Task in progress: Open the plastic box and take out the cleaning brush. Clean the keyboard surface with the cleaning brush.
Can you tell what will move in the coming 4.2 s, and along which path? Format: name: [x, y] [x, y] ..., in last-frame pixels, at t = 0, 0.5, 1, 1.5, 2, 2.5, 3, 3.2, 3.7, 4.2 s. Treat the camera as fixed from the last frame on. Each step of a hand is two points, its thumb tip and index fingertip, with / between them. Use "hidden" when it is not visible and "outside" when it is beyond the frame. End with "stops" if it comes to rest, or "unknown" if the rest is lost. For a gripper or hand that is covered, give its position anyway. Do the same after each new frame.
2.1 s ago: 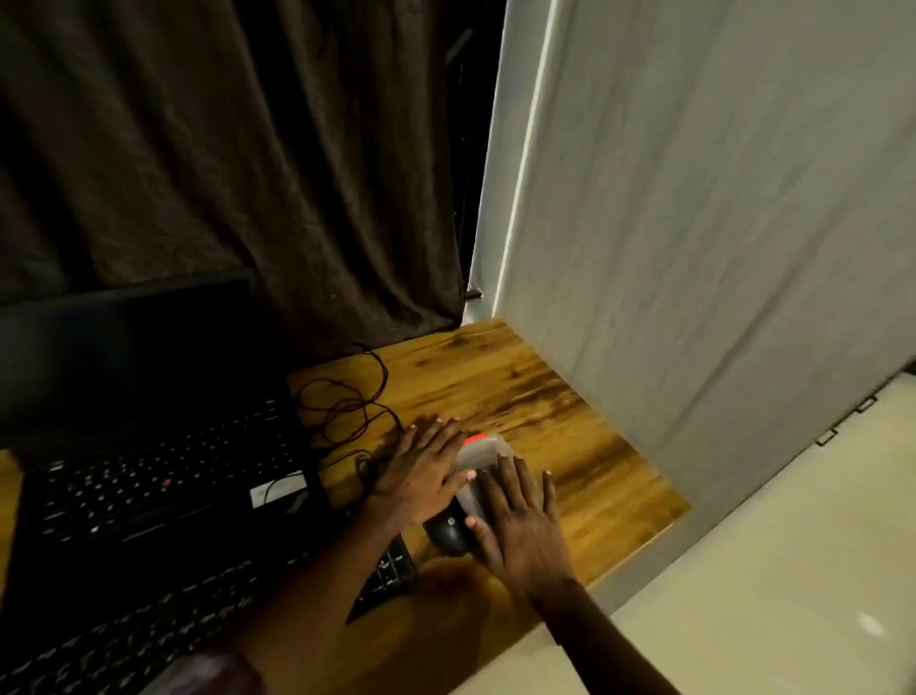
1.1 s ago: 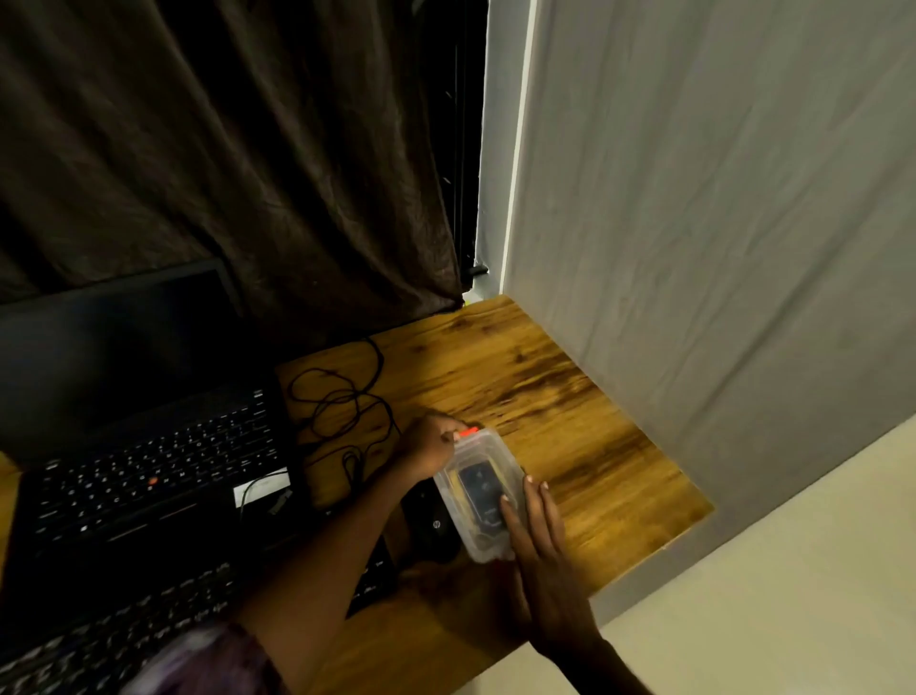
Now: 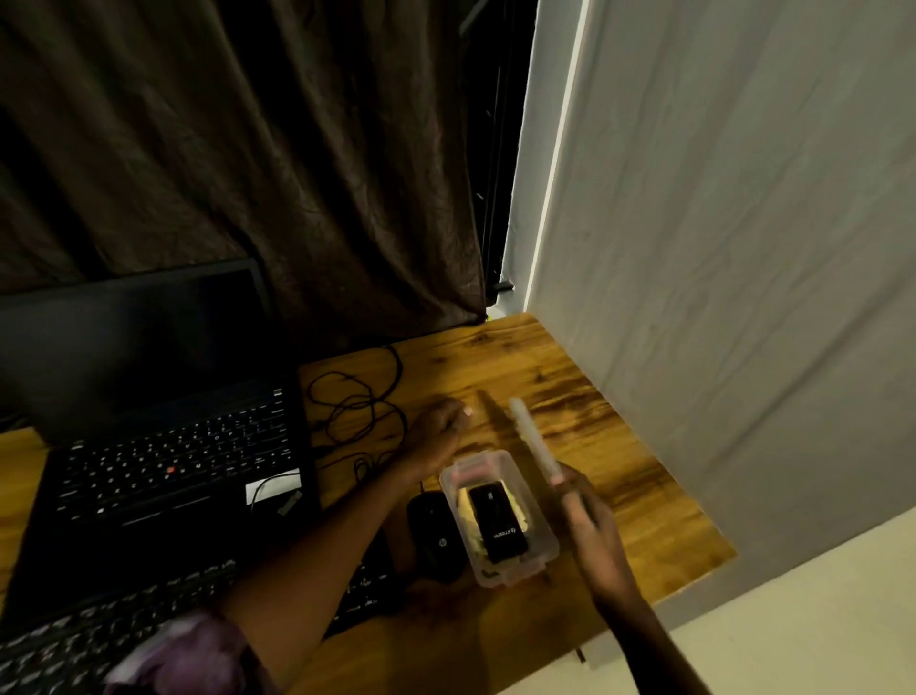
clear plastic box lid: [538, 444] [570, 483] [565, 492] stops
black cleaning brush: [498, 520] [506, 531] [504, 531] [502, 474] [336, 493] [132, 560] [66, 601] [33, 606] [22, 631] [16, 643]
left hand: [472, 408]/[472, 425] [510, 539]/[521, 495] [485, 529]/[512, 503] [505, 501]/[503, 473] [333, 476]/[365, 473] [212, 551]/[190, 510] [119, 639]/[121, 548] [103, 646]/[96, 552] [103, 657]/[73, 557] [111, 659]/[65, 568]
right hand: [557, 473]/[544, 462] [605, 494]/[572, 490] [606, 490]/[607, 490] [566, 476]/[556, 461] [374, 492]/[378, 460] [185, 542]/[203, 540] [144, 586]/[159, 550] [123, 582]/[128, 548] [122, 599]/[119, 571] [116, 607]/[113, 586]

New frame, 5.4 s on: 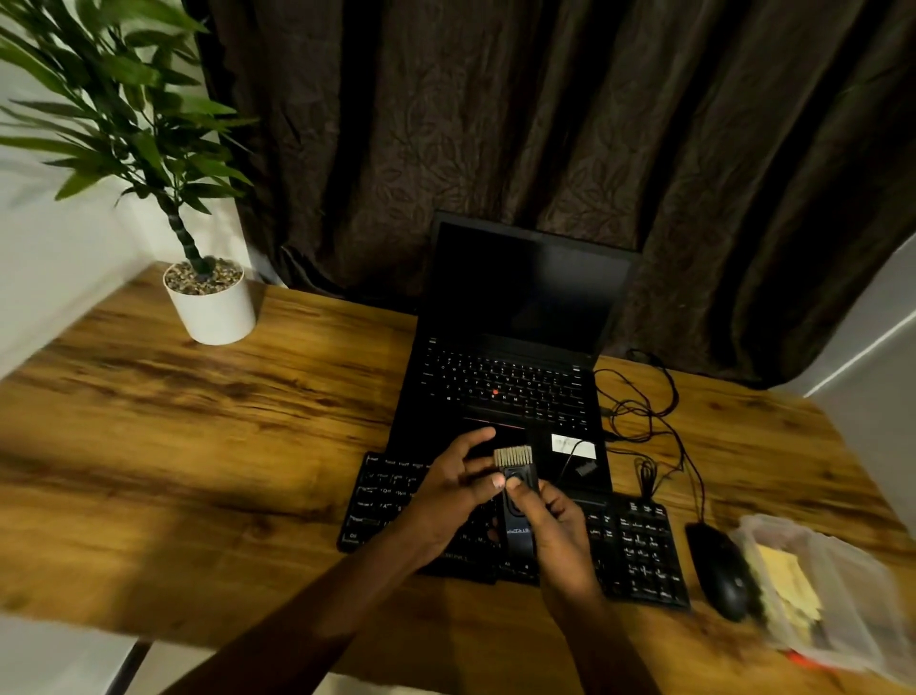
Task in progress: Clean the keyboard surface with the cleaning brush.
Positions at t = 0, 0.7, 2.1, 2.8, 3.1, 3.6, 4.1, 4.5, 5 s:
black cleaning brush: [518, 500] [469, 452] [394, 427] [380, 431] [395, 424] [388, 426] [400, 431] [411, 430] [437, 435]
left hand: [499, 484]/[496, 435] [355, 473]/[357, 453] [354, 481]/[360, 478] [354, 482]/[361, 479] [354, 483]/[359, 480] [355, 481]/[360, 484] [354, 481]/[359, 486] [353, 482]/[362, 475] [353, 482]/[364, 478]
right hand: [509, 480]/[499, 483] [464, 462]/[474, 434] [384, 438]/[384, 409] [370, 443]/[376, 416] [381, 438]/[386, 401] [381, 433]/[382, 392] [387, 437]/[382, 406] [403, 436]/[397, 404] [435, 441]/[422, 413]

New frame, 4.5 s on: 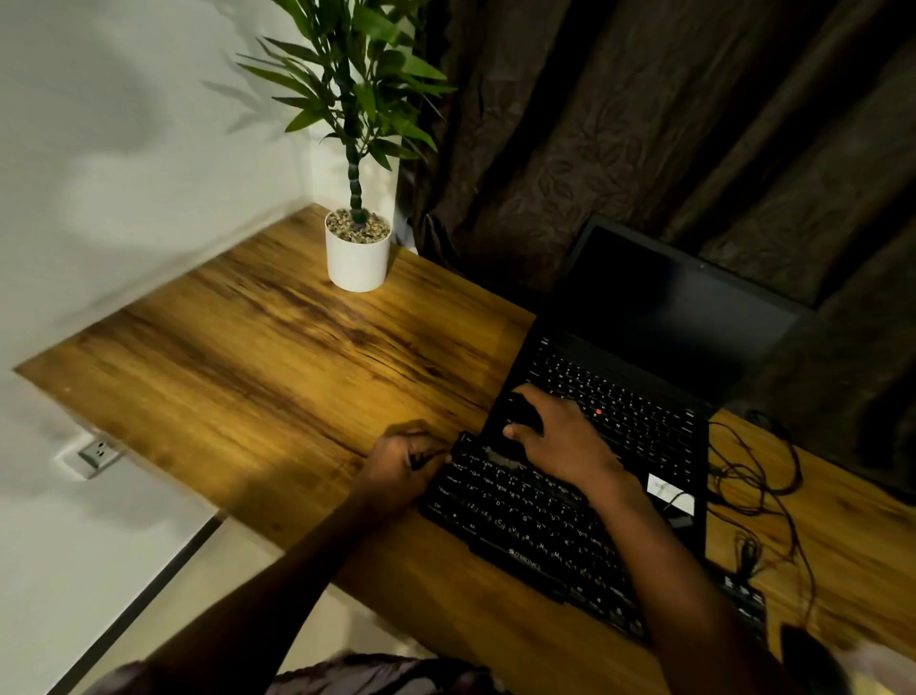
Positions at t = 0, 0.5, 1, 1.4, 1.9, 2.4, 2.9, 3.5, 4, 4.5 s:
black cleaning brush: [515, 424] [540, 437] [558, 449] [567, 455] [584, 461] [599, 469] [622, 489] [654, 503] [648, 497] [636, 490]
right hand: [506, 428]/[507, 395] [535, 442]/[529, 411] [555, 452]/[546, 422] [564, 456]/[561, 427] [583, 464]/[580, 436] [593, 473]/[593, 444] [617, 492]/[614, 457] [646, 509]/[641, 474] [647, 504]/[645, 473] [633, 498]/[631, 468]

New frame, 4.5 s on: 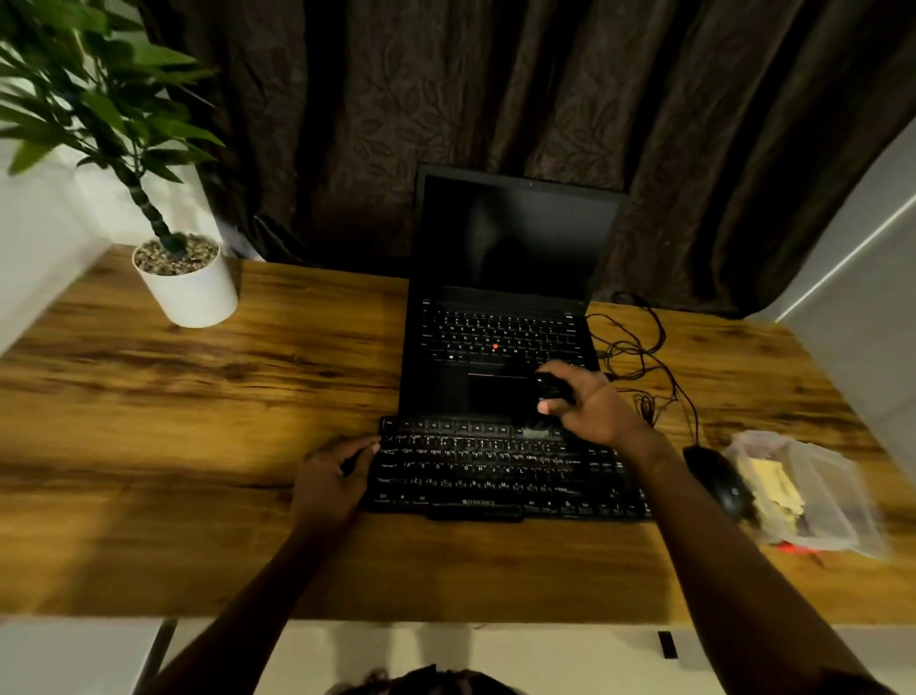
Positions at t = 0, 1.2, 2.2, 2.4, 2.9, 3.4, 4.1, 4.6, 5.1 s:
black cleaning brush: [545, 400] [537, 400] [472, 395] [489, 395] [471, 396] [447, 390] [421, 390] [422, 392] [420, 404]
right hand: [545, 407]/[535, 383] [536, 407]/[527, 381] [472, 401]/[464, 373] [487, 403]/[476, 375] [462, 403]/[456, 373] [438, 399]/[430, 370] [418, 398]/[407, 370] [420, 397]/[409, 365] [412, 407]/[402, 380]

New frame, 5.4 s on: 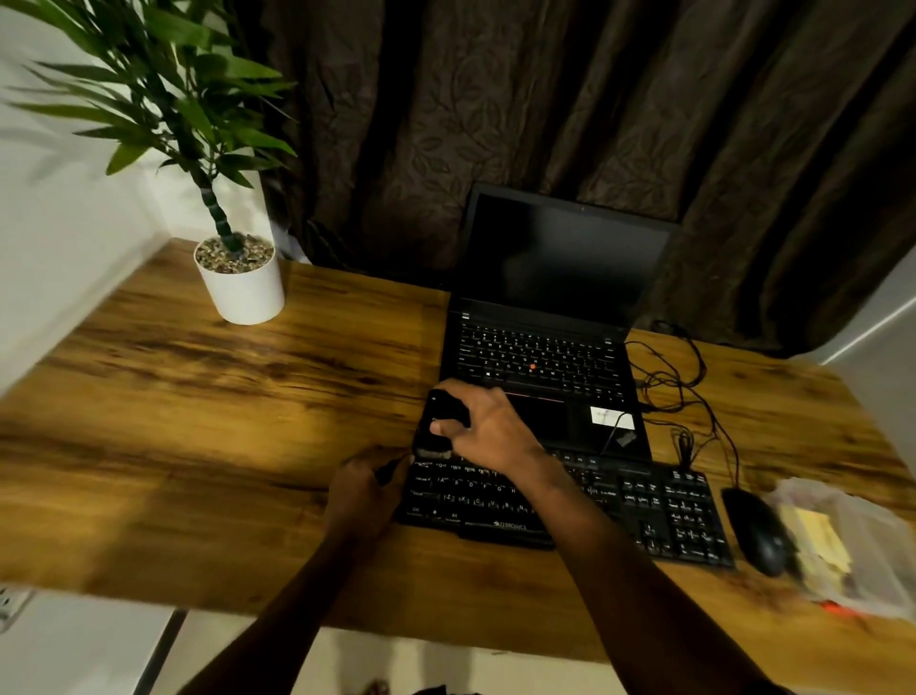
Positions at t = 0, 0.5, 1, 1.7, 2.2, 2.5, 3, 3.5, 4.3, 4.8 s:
black cleaning brush: [439, 424] [438, 425] [450, 426] [511, 431] [526, 433] [509, 436] [525, 435] [545, 441] [594, 447] [612, 451]
right hand: [435, 425]/[428, 396] [434, 426]/[428, 395] [446, 429]/[437, 398] [508, 436]/[498, 406] [526, 439]/[519, 406] [503, 446]/[493, 410] [522, 444]/[514, 409] [541, 452]/[530, 410] [595, 454]/[585, 426] [617, 459]/[607, 431]

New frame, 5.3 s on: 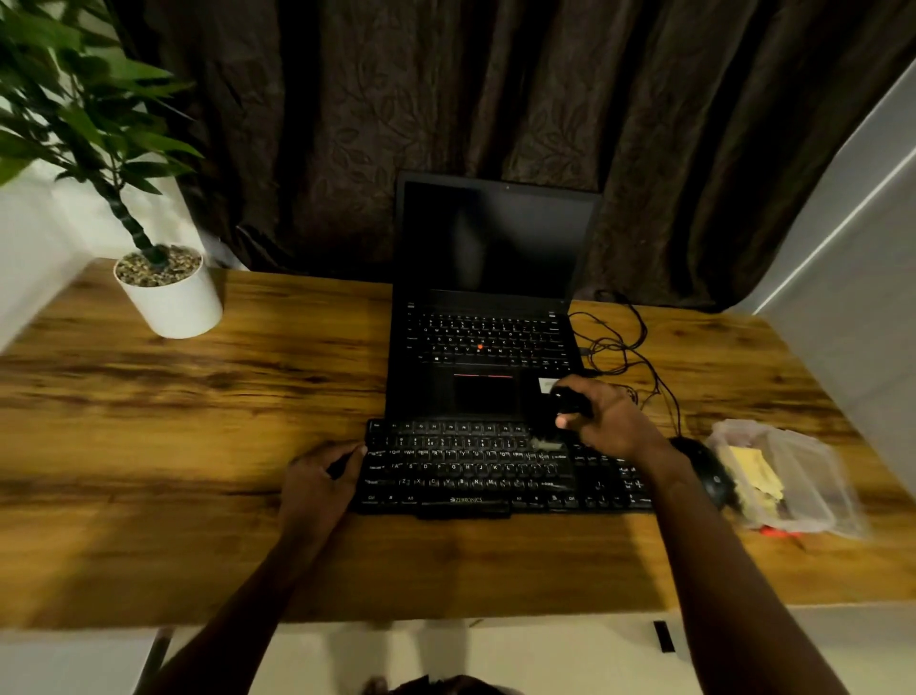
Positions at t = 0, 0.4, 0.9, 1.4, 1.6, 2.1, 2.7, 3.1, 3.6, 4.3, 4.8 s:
black cleaning brush: [557, 416] [534, 415] [504, 416] [497, 417] [538, 417] [578, 428] [574, 430] [561, 430] [544, 428] [542, 428] [532, 429]
right hand: [558, 424]/[549, 394] [541, 421]/[527, 393] [512, 426]/[497, 398] [501, 426]/[488, 394] [545, 425]/[533, 395] [584, 439]/[574, 404] [576, 442]/[566, 405] [558, 440]/[551, 402] [544, 437]/[534, 406] [546, 440]/[534, 404] [536, 436]/[524, 404]

